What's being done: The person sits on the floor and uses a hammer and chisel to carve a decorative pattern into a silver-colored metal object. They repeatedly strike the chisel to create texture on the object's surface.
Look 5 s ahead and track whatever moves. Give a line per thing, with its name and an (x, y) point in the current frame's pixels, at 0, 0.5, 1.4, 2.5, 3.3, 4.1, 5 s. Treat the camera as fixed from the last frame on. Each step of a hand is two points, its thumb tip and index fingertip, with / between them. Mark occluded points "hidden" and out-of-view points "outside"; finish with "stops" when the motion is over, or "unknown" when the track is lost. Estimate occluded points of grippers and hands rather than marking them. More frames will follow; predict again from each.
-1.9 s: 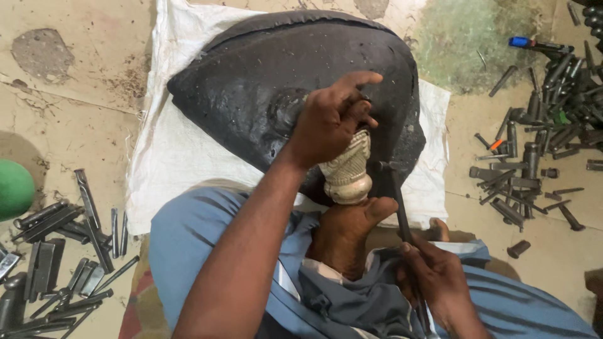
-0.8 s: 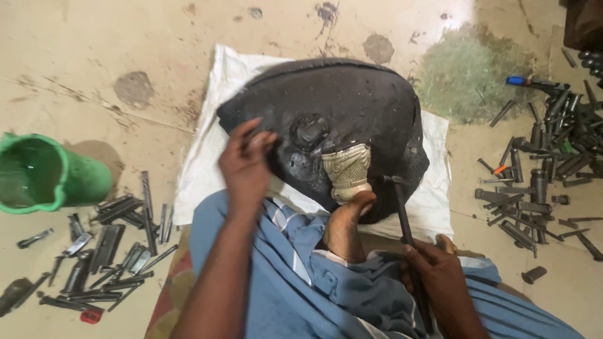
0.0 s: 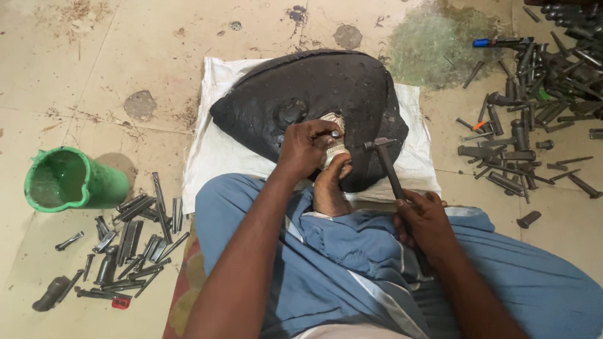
dark-handled hammer: (397, 188) (401, 189) (404, 175) (386, 190) (396, 195) (397, 195) (398, 206)
small steel chisel: (333, 136) (335, 134) (339, 151) (337, 159) (282, 142) (284, 141) (310, 161)
left hand: (331, 138)/(337, 129) (333, 136)/(339, 129) (342, 154)/(345, 142) (339, 158)/(346, 150) (287, 143)/(289, 141) (293, 145)/(281, 133) (313, 158)/(313, 156)
right hand: (398, 203)/(392, 196) (400, 204)/(394, 194) (413, 200)/(420, 175) (406, 219)/(402, 201) (402, 206)/(398, 202) (406, 198)/(406, 219) (394, 161)/(405, 133)

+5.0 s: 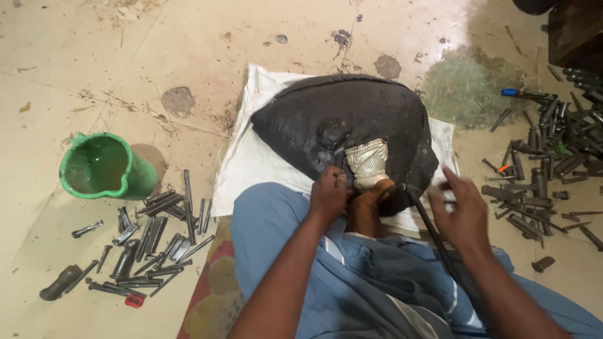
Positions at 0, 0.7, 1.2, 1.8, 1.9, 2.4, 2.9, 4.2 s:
dark-handled hammer: (432, 232) (432, 232) (432, 232) (437, 233) (452, 236) (459, 175) (503, 135) (433, 171)
small steel chisel: (339, 177) (337, 172) (346, 145) (357, 147) (362, 148) (371, 150) (373, 151) (371, 146)
engraved silver ornament: (367, 163) (369, 166) (374, 172) (373, 167) (377, 169) stops
left hand: (343, 175)/(341, 173) (342, 171)/(343, 168) (351, 143)/(356, 143) (360, 148)/(359, 143) (369, 146)/(366, 141) (371, 151)/(370, 145) (373, 152)/(371, 148) (368, 150)/(371, 142)
right hand: (428, 190)/(441, 166) (384, 159)/(404, 154) (401, 177)/(404, 191) (443, 256)/(439, 252) (458, 255)/(452, 251) (479, 220)/(484, 187) (497, 201)/(504, 169) (458, 204)/(459, 177)

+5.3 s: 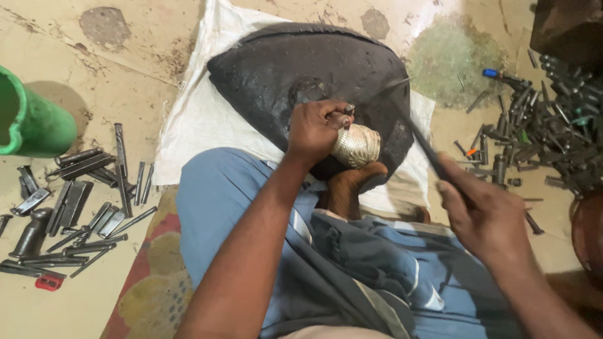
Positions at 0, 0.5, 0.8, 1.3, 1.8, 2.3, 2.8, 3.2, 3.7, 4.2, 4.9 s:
dark-handled hammer: (421, 143) (466, 144) (471, 138) (402, 162) (455, 148) (487, 130) (410, 164) (467, 171) (452, 163) (456, 156) (437, 149)
small steel chisel: (348, 111) (345, 121) (346, 122) (345, 125) (342, 123) (346, 128) (346, 129) (344, 108) (331, 128) (343, 123) (338, 117)
left hand: (345, 114)/(350, 105) (341, 122)/(346, 111) (343, 125)/(347, 115) (346, 126)/(347, 117) (340, 126)/(343, 117) (347, 128)/(344, 121) (345, 127)/(342, 119) (345, 109)/(348, 104) (333, 130)/(335, 126) (343, 126)/(344, 120) (341, 122)/(338, 114)
right hand: (443, 188)/(448, 159) (475, 202)/(487, 168) (484, 203)/(497, 168) (448, 199)/(449, 173) (453, 195)/(465, 167) (483, 200)/(498, 170) (432, 212)/(437, 181) (464, 221)/(478, 192) (453, 217)/(467, 187) (458, 210)/(472, 181) (452, 194)/(461, 165)

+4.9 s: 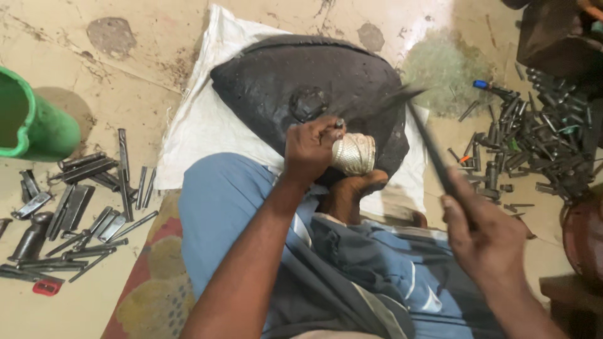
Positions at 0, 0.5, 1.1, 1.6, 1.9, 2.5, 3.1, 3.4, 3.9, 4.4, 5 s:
dark-handled hammer: (433, 155) (459, 137) (423, 166) (463, 132) (505, 100) (404, 149) (400, 127) (408, 139) (443, 152) (422, 166) (453, 141)
small steel chisel: (337, 124) (342, 126) (346, 128) (342, 120) (344, 122) (344, 122) (332, 138) (327, 132) (338, 132) (343, 136) (340, 130)
left hand: (340, 129)/(338, 122) (341, 128)/(345, 122) (343, 131)/(340, 126) (344, 128)/(342, 119) (344, 128)/(345, 119) (342, 126)/(343, 119) (330, 141)/(336, 139) (331, 136)/(334, 131) (343, 138)/(337, 134) (347, 139)/(340, 137) (340, 140)/(335, 132)
right hand: (448, 199)/(457, 170) (470, 187)/(481, 155) (432, 204)/(431, 183) (480, 191)/(489, 157) (500, 174)/(515, 135) (428, 195)/(428, 162) (384, 153)/(391, 150) (399, 163)/(399, 157) (441, 195)/(453, 163) (429, 207)/(439, 171) (463, 201)/(481, 161)

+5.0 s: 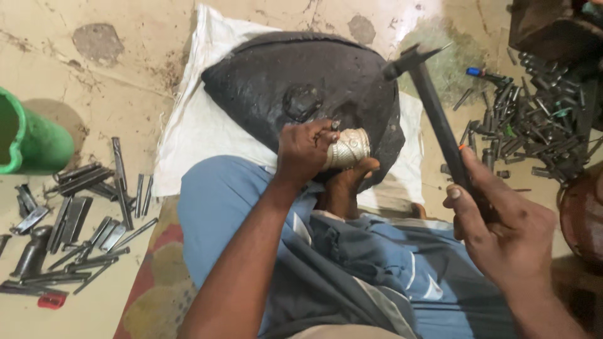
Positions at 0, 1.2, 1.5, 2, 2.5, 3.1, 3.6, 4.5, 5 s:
dark-handled hammer: (445, 134) (382, 121) (392, 127) (408, 156) (418, 159) (383, 171) (401, 126) (414, 147) (433, 162)
small steel chisel: (334, 127) (284, 135) (285, 128) (321, 132) (333, 134) (335, 136) (289, 134) (308, 125) (341, 124)
left hand: (334, 136)/(328, 129) (297, 136)/(296, 131) (297, 126)/(297, 124) (324, 136)/(325, 127) (333, 136)/(334, 129) (338, 135)/(336, 132) (297, 136)/(294, 129) (318, 128)/(317, 120) (342, 128)/(343, 123)
right hand: (457, 193)/(473, 153) (366, 139)/(375, 139) (370, 154)/(383, 149) (417, 192)/(420, 172) (434, 212)/(442, 175) (409, 224)/(403, 182) (383, 143)/(386, 137) (404, 174)/(405, 176) (441, 208)/(450, 175)

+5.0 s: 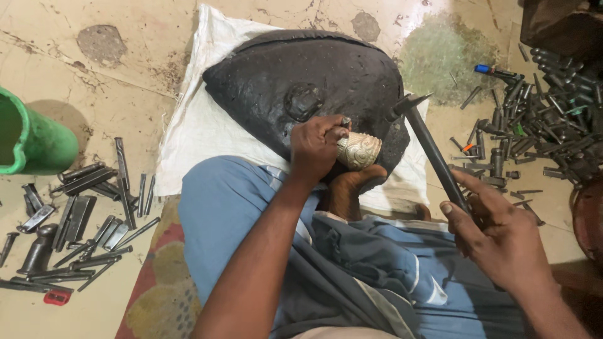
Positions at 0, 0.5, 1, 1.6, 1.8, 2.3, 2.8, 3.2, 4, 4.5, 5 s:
dark-handled hammer: (437, 162) (442, 144) (450, 138) (426, 153) (439, 152) (507, 148) (414, 163) (454, 149) (434, 138) (405, 152) (414, 130)
small steel chisel: (343, 123) (346, 128) (347, 129) (339, 126) (343, 129) (343, 132) (339, 128) (346, 121) (345, 123) (346, 126) (308, 121)
left hand: (343, 127)/(345, 122) (351, 129)/(346, 123) (346, 131)/(344, 126) (339, 126)/(341, 122) (344, 131)/(344, 127) (350, 134)/(345, 126) (341, 131)/(343, 127) (345, 125)/(343, 119) (338, 127)/(342, 121) (344, 133)/(345, 127) (315, 123)/(313, 121)
right hand: (445, 209)/(455, 175) (459, 201)/(467, 158) (456, 191)/(466, 157) (441, 199)/(449, 167) (450, 198)/(463, 164) (467, 193)/(489, 153) (435, 205)/(439, 171) (467, 196)/(479, 164) (442, 178)/(448, 144) (428, 198)/(426, 165) (397, 144)/(404, 143)

